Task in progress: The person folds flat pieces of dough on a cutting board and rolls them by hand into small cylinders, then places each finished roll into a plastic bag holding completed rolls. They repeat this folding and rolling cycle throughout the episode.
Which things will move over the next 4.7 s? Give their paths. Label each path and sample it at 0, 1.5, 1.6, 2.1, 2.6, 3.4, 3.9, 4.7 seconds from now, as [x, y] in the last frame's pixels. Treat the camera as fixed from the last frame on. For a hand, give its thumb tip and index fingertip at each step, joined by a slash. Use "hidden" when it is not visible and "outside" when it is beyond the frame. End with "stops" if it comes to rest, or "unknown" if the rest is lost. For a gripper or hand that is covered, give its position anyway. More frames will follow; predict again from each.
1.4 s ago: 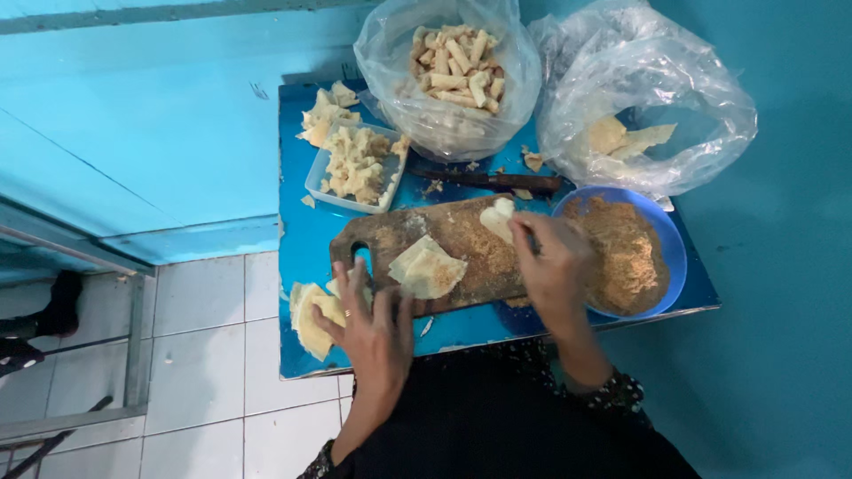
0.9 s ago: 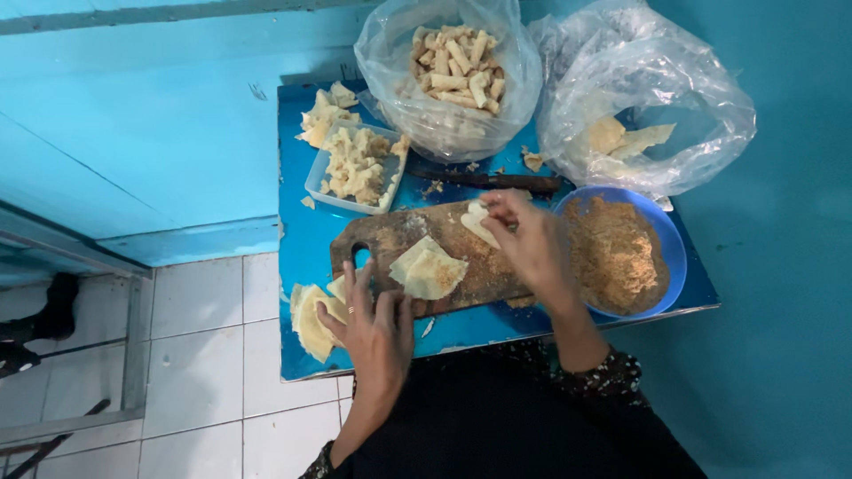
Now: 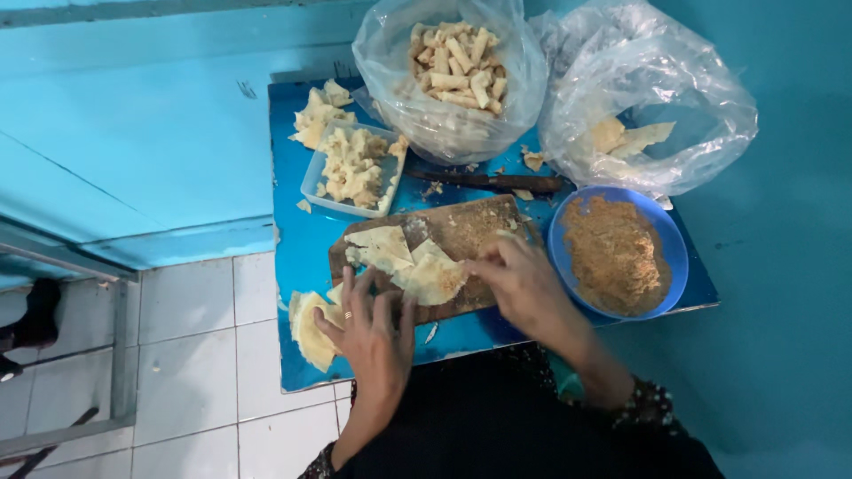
thin dough wrapper with brown filling: [430, 275] [426, 271] [426, 271] [431, 269] [431, 268] [427, 270] [429, 268] [424, 256]
left hand: [409, 301]/[399, 300] [424, 297]/[421, 287] [423, 296]/[425, 284] [425, 298]/[419, 290] [421, 307]/[420, 291] [423, 296]/[415, 292] [422, 289]/[418, 282] [407, 294]/[407, 286]
right hand: [487, 275]/[464, 265] [463, 284]/[460, 266] [460, 283]/[460, 263] [445, 293]/[458, 257] [449, 310]/[443, 290] [440, 297]/[446, 288] [438, 295]/[440, 281] [422, 244]/[437, 228]

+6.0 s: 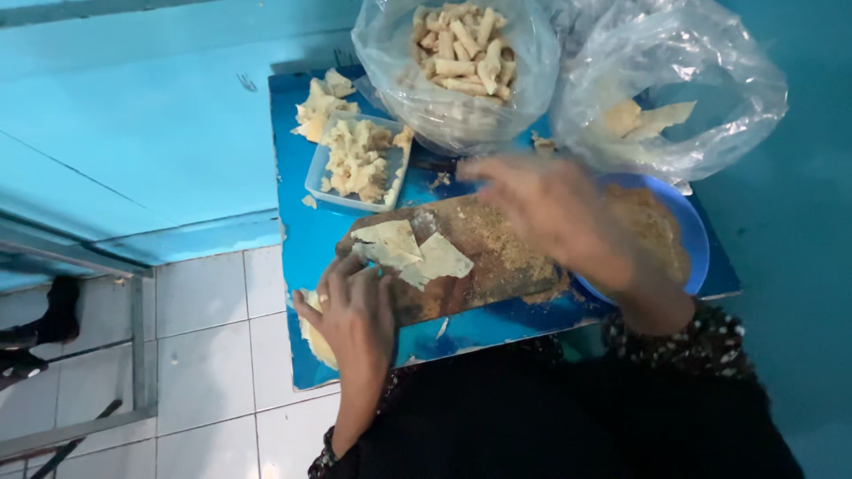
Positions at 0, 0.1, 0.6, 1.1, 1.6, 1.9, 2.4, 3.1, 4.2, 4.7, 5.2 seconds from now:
torn pale dough wrapper: [437, 261] [437, 261] [437, 261] [437, 261] [431, 256] [436, 259] [442, 257] [434, 250] [431, 244] stops
left hand: [384, 280]/[375, 271] [382, 279]/[370, 265] [364, 267]/[357, 259] [353, 305]/[349, 290] [405, 278]/[401, 270] [408, 276]/[401, 264] [425, 276]/[420, 264] [430, 288]/[428, 266] [422, 273]/[419, 266] [426, 270]/[417, 264] [429, 266]/[424, 256]
right hand: [471, 185]/[458, 165] [505, 233]/[482, 207] [526, 267]/[500, 238] [520, 256]/[510, 227] [436, 279]/[420, 255] [470, 265]/[465, 241] [464, 269]/[460, 244] [450, 271]/[445, 261] [441, 256]/[434, 247] [443, 261]/[438, 252] [449, 256]/[444, 245]

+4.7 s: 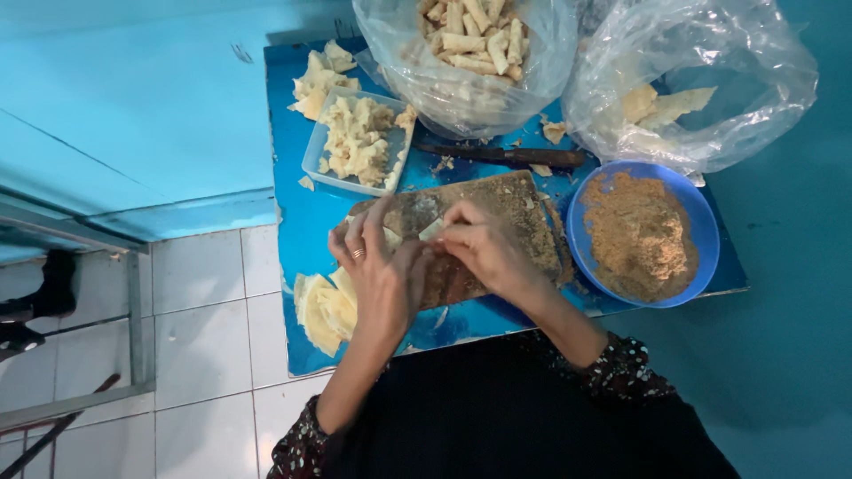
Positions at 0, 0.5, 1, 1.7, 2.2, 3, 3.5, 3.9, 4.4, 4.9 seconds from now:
thin pale dough wrapper: [386, 237] [386, 237] [386, 237] [386, 237] [386, 237] [386, 237] [386, 237] [367, 245] [393, 242] [427, 274]
torn pale dough wrapper: [431, 230] [433, 228] [443, 247] [434, 239] [439, 245] hidden hidden hidden hidden hidden
left hand: [425, 257]/[417, 251] [429, 252]/[424, 242] [433, 262]/[428, 251] [366, 260]/[368, 231] [361, 264]/[353, 244] [397, 228]/[391, 195] [372, 262]/[365, 244] [435, 368]/[444, 316] [441, 359]/[433, 315] [415, 284]/[402, 245]
right hand: [443, 248]/[438, 239] [449, 243]/[444, 232] [453, 263]/[451, 253] [442, 228]/[440, 212] [444, 250]/[449, 238] [487, 175]/[459, 147] [493, 152]/[478, 121] [401, 246]/[405, 231] [409, 243]/[413, 226] [437, 273]/[425, 234]

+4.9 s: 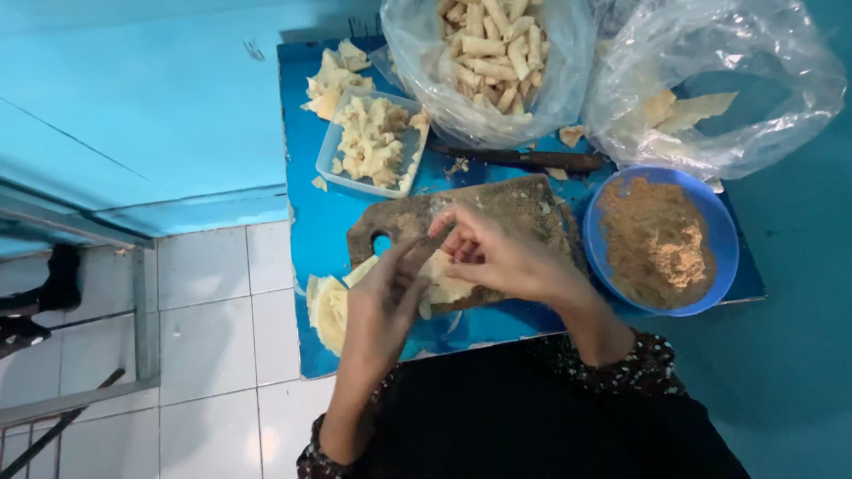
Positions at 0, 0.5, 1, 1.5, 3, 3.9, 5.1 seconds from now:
left hand: [426, 287]/[413, 247] [425, 284]/[425, 243] [455, 298]/[439, 273] [450, 303]/[439, 280] [415, 305]/[408, 299] [430, 297]/[422, 289] [446, 303]/[441, 280]
right hand: [449, 276]/[437, 236] [456, 240]/[444, 213] [407, 180]/[402, 172] [465, 281]/[429, 250] [614, 252]/[628, 221] [467, 270]/[469, 224] [466, 281]/[459, 239]

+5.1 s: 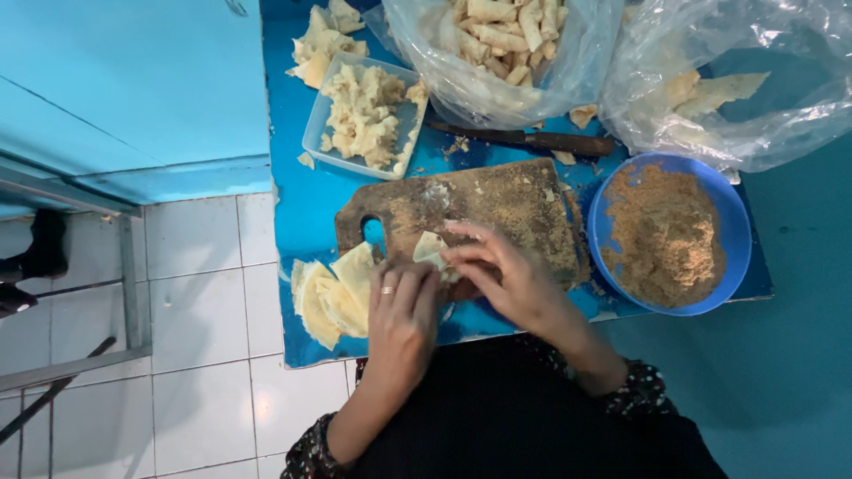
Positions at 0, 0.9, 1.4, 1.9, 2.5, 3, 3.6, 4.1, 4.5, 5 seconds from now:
thin pale dough wrapper: [434, 255] [431, 251] [433, 263] [437, 258] [425, 246] [429, 252] [429, 278] [439, 282] stops
left hand: [438, 291]/[434, 268] [426, 279]/[427, 262] [427, 290]/[424, 276] [423, 278]/[424, 262] [385, 279]/[376, 249] [425, 287]/[397, 246] [430, 287]/[428, 262] [437, 293]/[429, 284] [437, 298]/[430, 289] [434, 298]/[429, 291]
right hand: [461, 269]/[455, 225] [446, 275]/[445, 259] [443, 281]/[448, 268] [445, 272]/[450, 259] [418, 227]/[434, 201] [437, 267]/[434, 249] [469, 260]/[469, 216] [455, 278]/[452, 224] [448, 287]/[457, 241] [455, 282]/[460, 229]

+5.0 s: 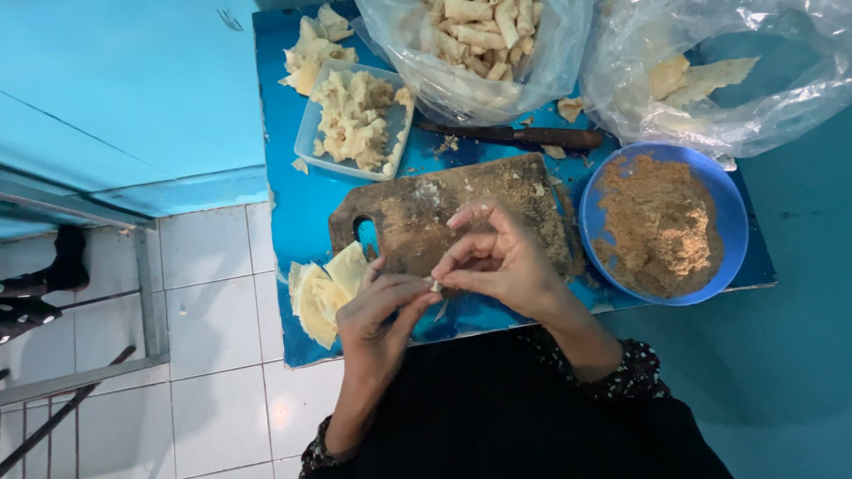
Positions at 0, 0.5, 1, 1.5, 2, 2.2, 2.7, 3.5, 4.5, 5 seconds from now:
pale yellow dough wrapper: hidden hidden [364, 264] [374, 249] [508, 202] [446, 239] [445, 255] [446, 250] [448, 255] [441, 247]
left hand: [432, 295]/[426, 289] [432, 290]/[406, 253] [342, 290]/[328, 263] [342, 293]/[337, 286] [349, 278]/[325, 258] [431, 277]/[420, 253] [433, 271]/[425, 260] [431, 280]/[428, 251] [427, 287]/[429, 262] [410, 290]/[419, 260]
right hand: [452, 279]/[455, 227] [440, 301]/[416, 236] [536, 44]/outside [380, 245]/[355, 209] [519, 221]/[519, 183] [460, 252]/[456, 211] [451, 278]/[441, 217] [432, 211]/[406, 176] [461, 275]/[423, 229] [481, 200]/[425, 160]

